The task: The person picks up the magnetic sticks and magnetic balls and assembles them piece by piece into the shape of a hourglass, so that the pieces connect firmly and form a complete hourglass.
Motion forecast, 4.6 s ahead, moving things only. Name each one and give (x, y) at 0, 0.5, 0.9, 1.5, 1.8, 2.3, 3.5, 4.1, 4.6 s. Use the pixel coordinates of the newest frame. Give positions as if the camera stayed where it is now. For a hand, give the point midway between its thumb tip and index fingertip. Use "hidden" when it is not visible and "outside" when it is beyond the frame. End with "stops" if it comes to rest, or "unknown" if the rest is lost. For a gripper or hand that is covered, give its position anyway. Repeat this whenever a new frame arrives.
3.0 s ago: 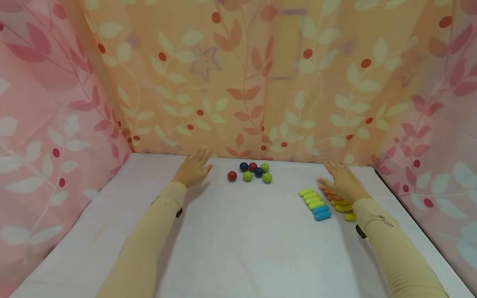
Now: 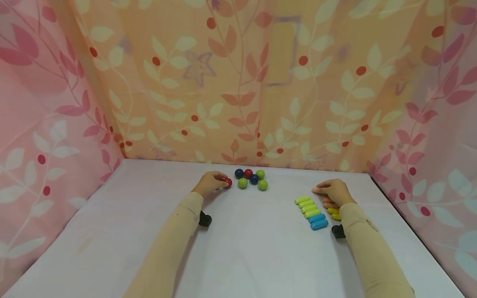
red magnetic ball: (227, 183) (228, 184) (230, 189) (231, 193) (233, 197) (238, 202) (240, 203) (239, 200) (240, 205)
pink curved magnetic stick: (320, 190) (319, 189) (309, 185) (271, 200) (265, 205) (258, 206) (255, 208) (252, 200) (253, 201)
left hand: (227, 181) (228, 184) (229, 187) (231, 191) (235, 195) (239, 200) (242, 201) (239, 198) (240, 203)
right hand: (316, 188) (318, 188) (307, 183) (270, 198) (262, 202) (256, 203) (253, 206) (256, 203) (260, 203)

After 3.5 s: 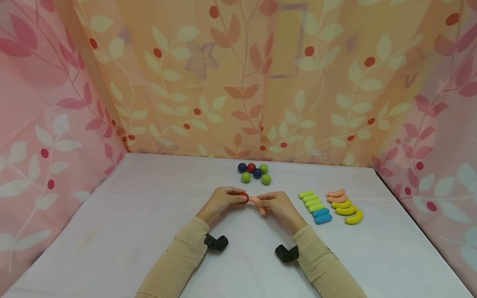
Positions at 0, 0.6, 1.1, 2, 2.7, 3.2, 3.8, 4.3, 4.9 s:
red magnetic ball: (244, 198) (242, 195) (244, 200) (242, 216) (241, 214) stops
pink curved magnetic stick: (259, 203) (255, 195) (257, 196) (251, 204) (247, 199) stops
green magnetic ball: (266, 179) (266, 179) (266, 179) (266, 179) (266, 179) (265, 179) (267, 182) (265, 190) (261, 193)
right hand: (256, 201) (260, 198) (264, 198) (259, 202) (273, 180) (267, 176) (266, 182) (264, 190) (260, 193)

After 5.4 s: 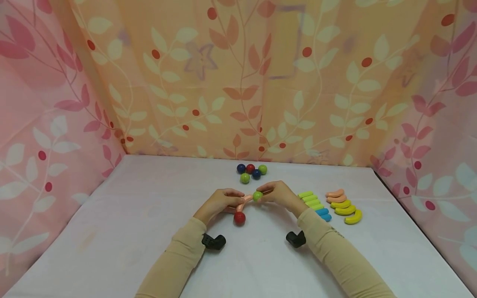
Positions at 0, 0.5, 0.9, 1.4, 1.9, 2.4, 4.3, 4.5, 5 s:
pink curved magnetic stick: (335, 194) (335, 194) (335, 194) (335, 194) (335, 194) (335, 194) (329, 191) (327, 181) (296, 183)
right hand: (257, 196) (254, 196) (260, 190) (290, 182) (323, 180) (340, 184) (331, 189) (326, 180) (297, 181)

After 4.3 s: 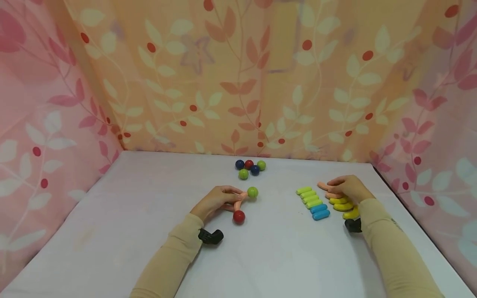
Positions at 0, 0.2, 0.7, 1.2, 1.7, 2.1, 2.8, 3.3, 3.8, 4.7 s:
red magnetic ball: (238, 217) (238, 216) (239, 216) (240, 215) (240, 215) (241, 215) (243, 216) (244, 218) (242, 220) (250, 224)
pink curved magnetic stick: (239, 201) (238, 201) (239, 201) (238, 200) (238, 200) (238, 199) (238, 201) (238, 204) (233, 208) (238, 215)
green magnetic ball: (253, 192) (252, 192) (252, 191) (251, 189) (250, 189) (250, 188) (249, 188) (247, 191) (241, 194) (239, 199)
pink curved magnetic stick: (327, 187) (326, 178) (294, 179) (274, 187) (269, 187) (266, 187) (263, 186) (259, 186) (252, 187) (248, 189)
right hand: (329, 186) (325, 177) (295, 177) (275, 184) (270, 185) (267, 185) (267, 185) (264, 186) (258, 186) (254, 186)

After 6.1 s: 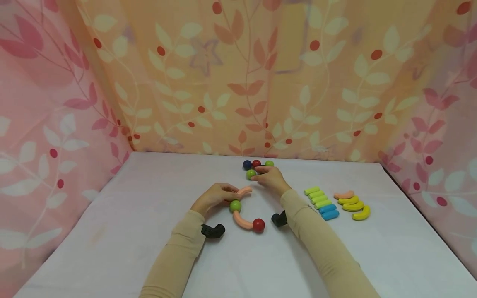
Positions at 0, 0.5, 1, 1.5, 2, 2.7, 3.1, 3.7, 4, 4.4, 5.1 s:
red magnetic ball: (259, 225) (259, 225) (259, 225) (259, 225) (259, 225) (259, 225) (259, 225) (264, 223) (269, 219) stops
pink curved magnetic stick: (241, 222) (241, 222) (241, 222) (241, 222) (241, 222) (241, 222) (241, 222) (247, 221) (251, 223) stops
green magnetic ball: (251, 175) (251, 175) (250, 176) (257, 182) (265, 189) (263, 192) (260, 191) (259, 190) (255, 189) stops
right hand: (252, 174) (250, 173) (250, 175) (257, 180) (268, 188) (268, 192) (268, 204) (263, 222) (267, 219) (278, 195) (345, 185)

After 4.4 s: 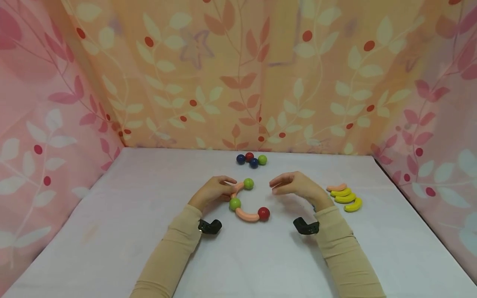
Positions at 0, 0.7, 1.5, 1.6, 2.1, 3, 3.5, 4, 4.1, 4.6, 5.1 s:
pink curved magnetic stick: (337, 188) (337, 188) (335, 188) (334, 187) (333, 185) (292, 182) (276, 185) (269, 186) (268, 187) (265, 188) (263, 187)
right hand: (272, 190) (338, 179) (336, 184) (336, 183) (332, 186) (290, 181) (275, 184) (267, 184) stops

